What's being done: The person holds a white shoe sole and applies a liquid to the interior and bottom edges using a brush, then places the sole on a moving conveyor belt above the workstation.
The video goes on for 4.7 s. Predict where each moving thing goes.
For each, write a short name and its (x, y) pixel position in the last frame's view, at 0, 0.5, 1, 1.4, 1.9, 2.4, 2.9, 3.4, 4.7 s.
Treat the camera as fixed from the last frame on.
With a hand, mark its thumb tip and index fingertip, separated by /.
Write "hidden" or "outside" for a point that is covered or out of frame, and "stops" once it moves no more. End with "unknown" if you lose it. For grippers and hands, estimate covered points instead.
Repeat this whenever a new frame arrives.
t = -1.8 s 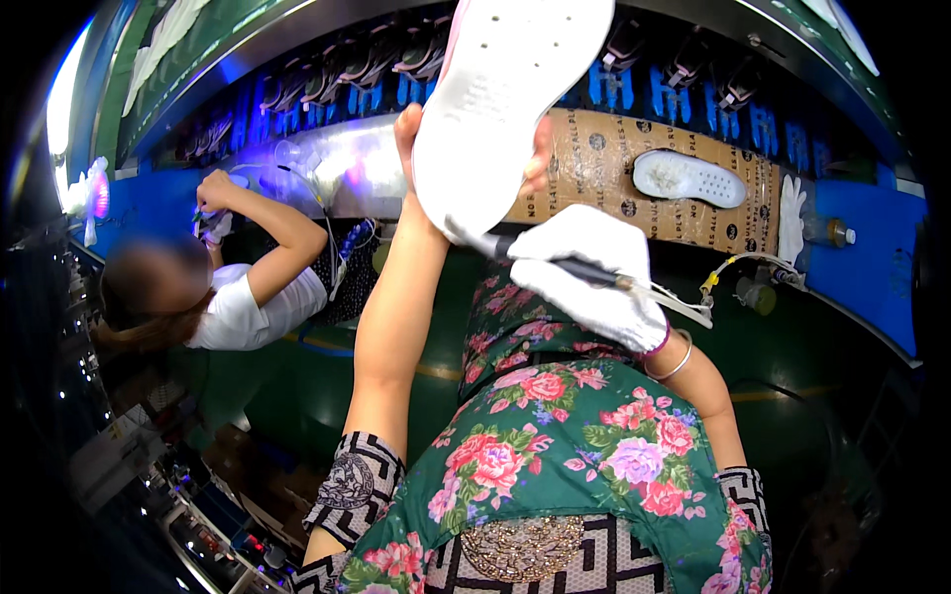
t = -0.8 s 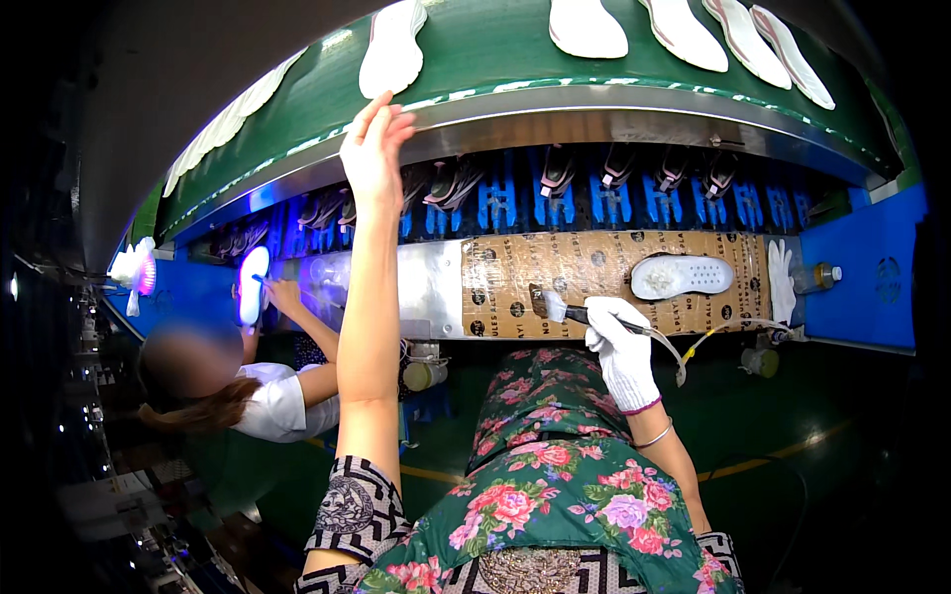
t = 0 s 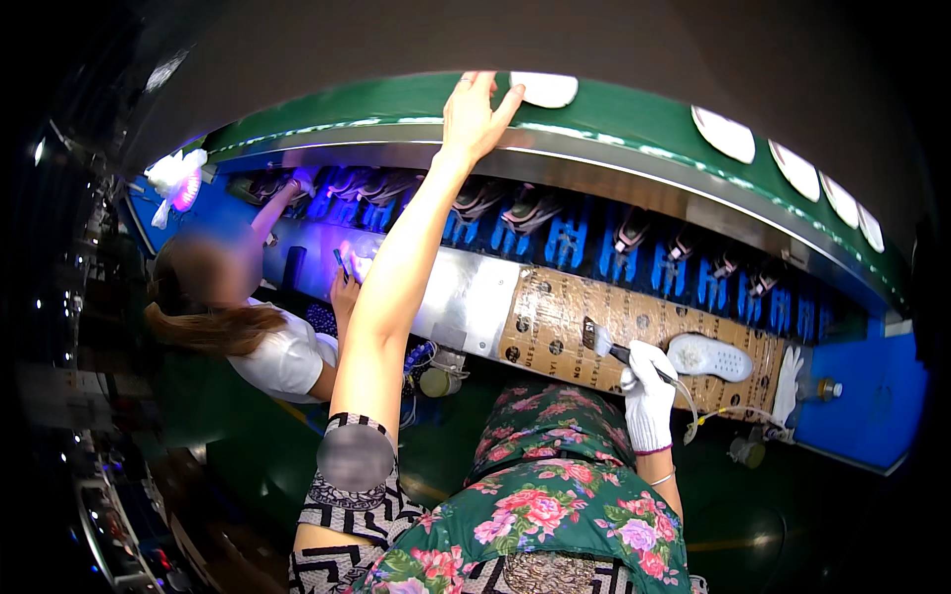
black-handled glue brush: (624, 353) (628, 347) (630, 341) (671, 358) (620, 416) (630, 412) (611, 422) (635, 397) (592, 441)
white shoe sole: hidden hidden (347, 75) (441, 300) (585, 432) (574, 394) (586, 404) (572, 387) (517, 334)
left hand: (523, 88)/(501, 65) (337, 56)/(321, 56) (298, 88)/(298, 95) (344, 280)/(334, 261) (559, 386)/(594, 383) (511, 376)/(606, 359) (541, 390)/(603, 362) (509, 373)/(594, 337) (450, 341)/(558, 320)
right hand: (637, 353)/(635, 346) (642, 346)/(641, 337) (643, 338)/(640, 329) (684, 360)/(680, 344) (627, 429)/(633, 413) (619, 426)/(627, 409) (610, 429)/(608, 421) (620, 415)/(627, 395) (573, 463)/(571, 450)

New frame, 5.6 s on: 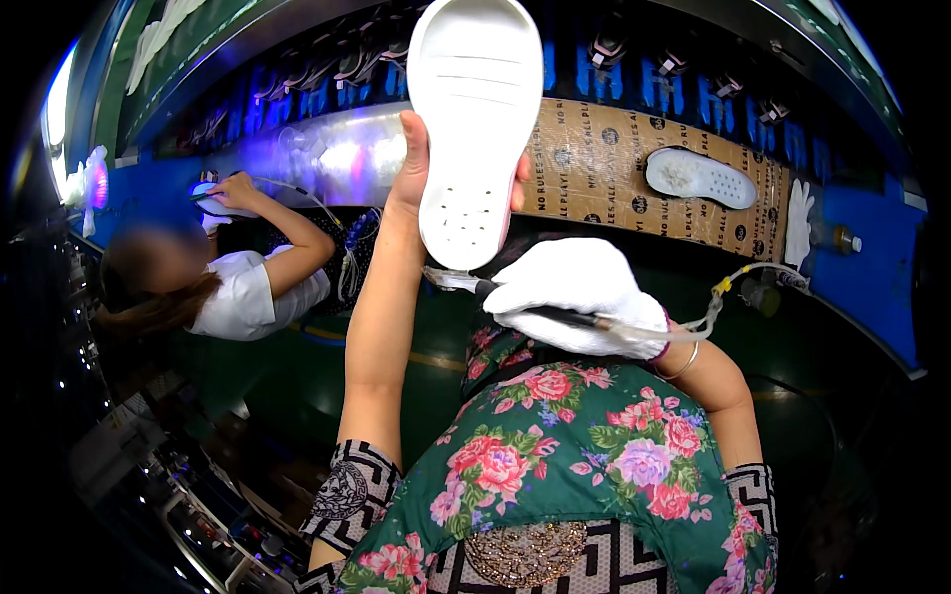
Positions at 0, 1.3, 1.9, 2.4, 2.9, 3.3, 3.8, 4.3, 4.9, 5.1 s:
black-handled glue brush: (528, 301) (542, 258) (570, 199) (603, 199) (558, 215) (560, 192) (548, 194) (554, 189) (550, 217) (546, 193)
white shoe sole: (473, 131) (524, 183) (518, 162) (537, 177) (497, 183) (512, 182) (522, 162) (531, 166) stops
left hand: (384, 107)/(525, 113) (568, 140)/(545, 154) (486, 81)/(552, 117) (531, 181)/(551, 172) (425, 206)/(496, 133) (446, 194)/(523, 144) (491, 195)/(564, 168) (479, 186)/(560, 156) (463, 183)/(571, 143) (475, 186)/(577, 155)
right hand: (510, 311)/(496, 298) (525, 269)/(516, 254) (564, 212)/(563, 189) (563, 206)/(564, 182) (551, 228)/(540, 192) (544, 217)/(542, 184) (530, 208)/(525, 167) (532, 218)/(535, 177) (534, 233)/(527, 198) (531, 220)/(529, 173)

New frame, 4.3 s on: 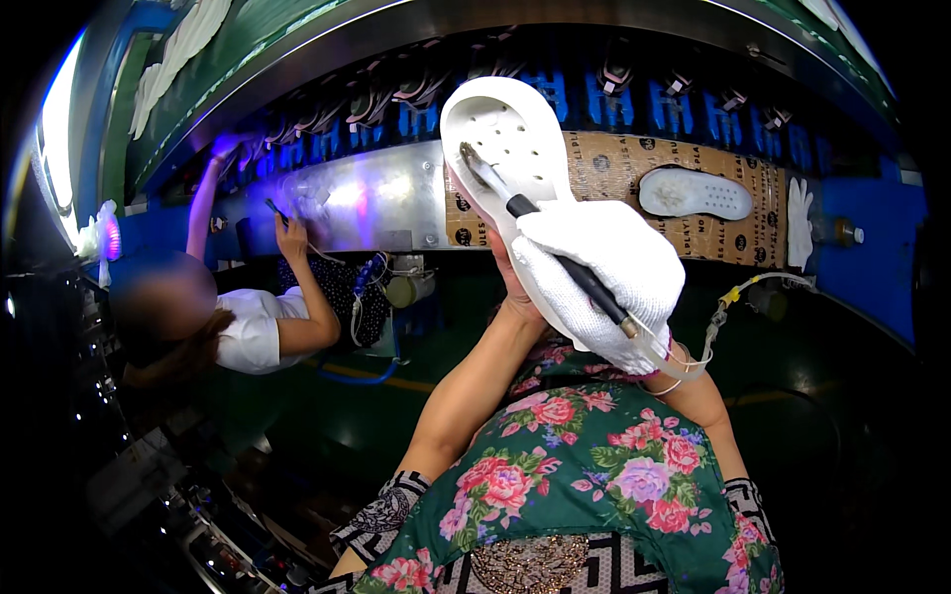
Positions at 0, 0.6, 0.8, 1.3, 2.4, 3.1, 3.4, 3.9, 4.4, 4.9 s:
black-handled glue brush: (547, 238) (546, 262) (540, 241) (543, 256) (567, 249) (551, 284) (560, 294) (548, 305) (528, 333) (539, 290)
white shoe sole: (528, 205) (524, 204) (526, 206) (521, 192) (473, 166) (483, 163) (502, 178) (536, 183) (528, 182) (494, 172)
left hand: (480, 228)/(555, 191) (464, 229)/(564, 180) (475, 231)/(571, 190) (459, 226)/(555, 176) (402, 194)/(511, 137) (405, 191)/(525, 141) (397, 194)/(523, 152) (406, 186)/(564, 170) (422, 188)/(555, 152) (429, 161)/(531, 151)
right hand: (529, 265)/(528, 230) (533, 277)/(523, 248) (529, 265)/(523, 224) (535, 260)/(533, 232) (550, 271)/(548, 250) (542, 298)/(537, 283) (542, 312)/(541, 291) (540, 321)/(530, 306) (518, 355)/(511, 342) (534, 307)/(528, 286)

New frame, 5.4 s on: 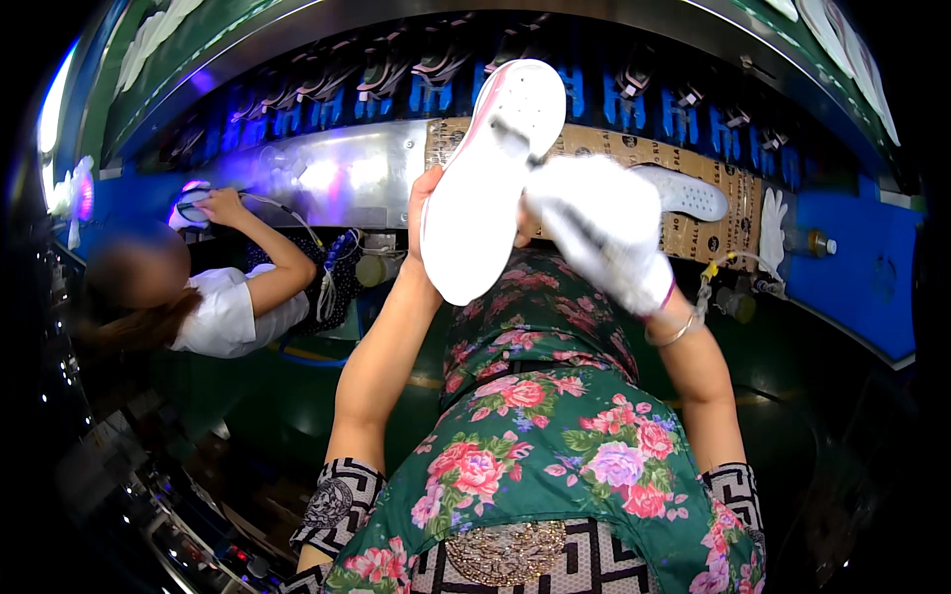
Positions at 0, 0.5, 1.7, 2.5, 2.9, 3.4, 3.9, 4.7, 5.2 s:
black-handled glue brush: (568, 200) (520, 274) (559, 203) (548, 199) (520, 213) (513, 181) (517, 183) (469, 265) (481, 271)
white shoe sole: (487, 181) (433, 136) hidden outside outside hidden hidden hidden hidden
white shoe sole: hidden hidden hidden (443, 256) (496, 278) (474, 218) (472, 223) (420, 190) (381, 169)
left hand: (429, 164)/(508, 155) (359, 128)/(470, 106) outside (373, 162)/(395, 156) (437, 238)/(532, 248) (396, 204)/(490, 160) (399, 211)/(478, 172) (346, 192)/(454, 159) (318, 187)/(442, 160)
right hand: (549, 200)/(540, 185) (527, 280)/(523, 275) (569, 195)/(564, 186) (560, 213)/(561, 188) (523, 229)/(527, 205) (506, 206)/(495, 167) (502, 203)/(492, 177) (465, 268)/(445, 258) (465, 285)/(448, 272)

